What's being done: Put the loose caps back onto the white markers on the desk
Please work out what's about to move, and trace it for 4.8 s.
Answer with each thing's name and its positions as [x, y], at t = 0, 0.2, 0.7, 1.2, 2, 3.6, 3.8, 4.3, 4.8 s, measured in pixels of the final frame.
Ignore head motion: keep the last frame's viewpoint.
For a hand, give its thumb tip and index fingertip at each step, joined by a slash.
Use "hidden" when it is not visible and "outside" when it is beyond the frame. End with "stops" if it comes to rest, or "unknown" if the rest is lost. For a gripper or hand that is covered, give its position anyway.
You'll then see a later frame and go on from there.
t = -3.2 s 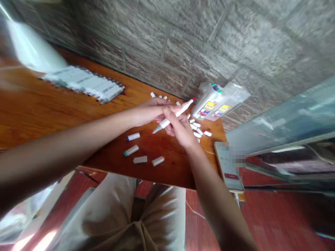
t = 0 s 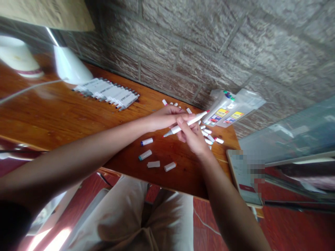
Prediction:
right hand: [177, 120]/[178, 138] [178, 119]/[178, 139] [178, 120]/[180, 139] [177, 121]/[177, 141] [183, 115]/[187, 137] [178, 119]/[183, 139] [174, 121]/[180, 140] [172, 119]/[179, 141] [172, 121]/[176, 142]

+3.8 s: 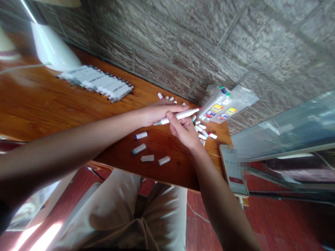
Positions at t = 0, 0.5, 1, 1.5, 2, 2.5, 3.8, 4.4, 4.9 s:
white marker with red tip: [177, 116] [177, 116] [175, 116] [172, 117] [169, 122] [168, 119] [167, 120] [166, 125] [167, 121]
left hand: [190, 108]/[186, 117] [185, 109]/[187, 114] [184, 108]/[183, 116] [183, 108]/[183, 118] [185, 112]/[172, 120] unknown
right hand: [169, 113]/[175, 133] [167, 112]/[174, 134] [167, 113]/[170, 136] [167, 114]/[164, 135] [150, 132]/[162, 141] [160, 116]/[164, 141] [163, 116]/[162, 139] [150, 132]/[157, 144] [152, 128]/[160, 143]

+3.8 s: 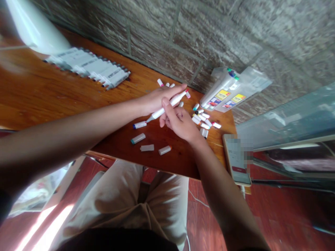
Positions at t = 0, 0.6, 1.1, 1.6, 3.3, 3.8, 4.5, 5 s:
white marker with red tip: [166, 107] [166, 113] [167, 108] [165, 101] [167, 109] [166, 105] [165, 99] [182, 106]
left hand: [189, 87]/[176, 105] [187, 101]/[174, 112] [186, 86]/[174, 105] unknown
right hand: [162, 101]/[162, 128] [148, 120]/[157, 133] [150, 115]/[160, 132] [157, 107]/[164, 124] [150, 118]/[159, 129] [164, 99]/[169, 119] [162, 100]/[163, 110] [175, 98]/[177, 106]

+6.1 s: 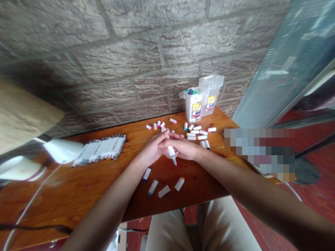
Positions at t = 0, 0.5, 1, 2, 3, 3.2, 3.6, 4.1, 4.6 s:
left hand: [170, 129]/[177, 138] [170, 129]/[176, 138] [170, 130]/[178, 140] [172, 131]/[181, 141] [172, 132]/[182, 142] [173, 132]/[181, 143] [173, 132]/[182, 143] [173, 132]/[182, 143] [175, 134]/[182, 143]
right hand: [155, 146]/[167, 147] [155, 145]/[166, 147] [153, 149]/[164, 155] [151, 152]/[164, 158] [151, 153]/[163, 158] [152, 153]/[163, 158] [152, 154]/[163, 158] [151, 154]/[163, 157] [151, 155]/[166, 158]

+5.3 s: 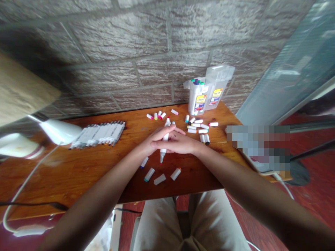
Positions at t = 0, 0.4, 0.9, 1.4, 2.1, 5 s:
left hand: [177, 125]/[184, 136] [179, 127]/[185, 136] [182, 136]/[183, 139] [180, 136]/[184, 138] [181, 136]/[185, 139] [184, 141]/[184, 137]
right hand: [149, 146]/[159, 152] [148, 148]/[159, 155] [151, 159]/[149, 154] stops

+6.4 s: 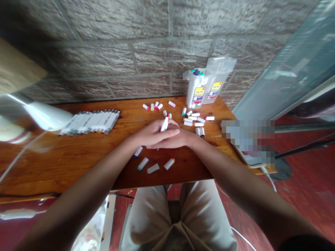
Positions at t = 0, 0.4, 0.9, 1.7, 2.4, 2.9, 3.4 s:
white marker with red tip: [163, 130] [163, 130] [162, 134] [163, 131] [163, 131] [161, 141] [164, 131]
left hand: [179, 132]/[179, 130] [179, 132]/[179, 130] [179, 137]/[179, 129] [179, 133]/[178, 129] [179, 135]/[179, 130] [176, 140]/[178, 129] [175, 128]/[184, 128]

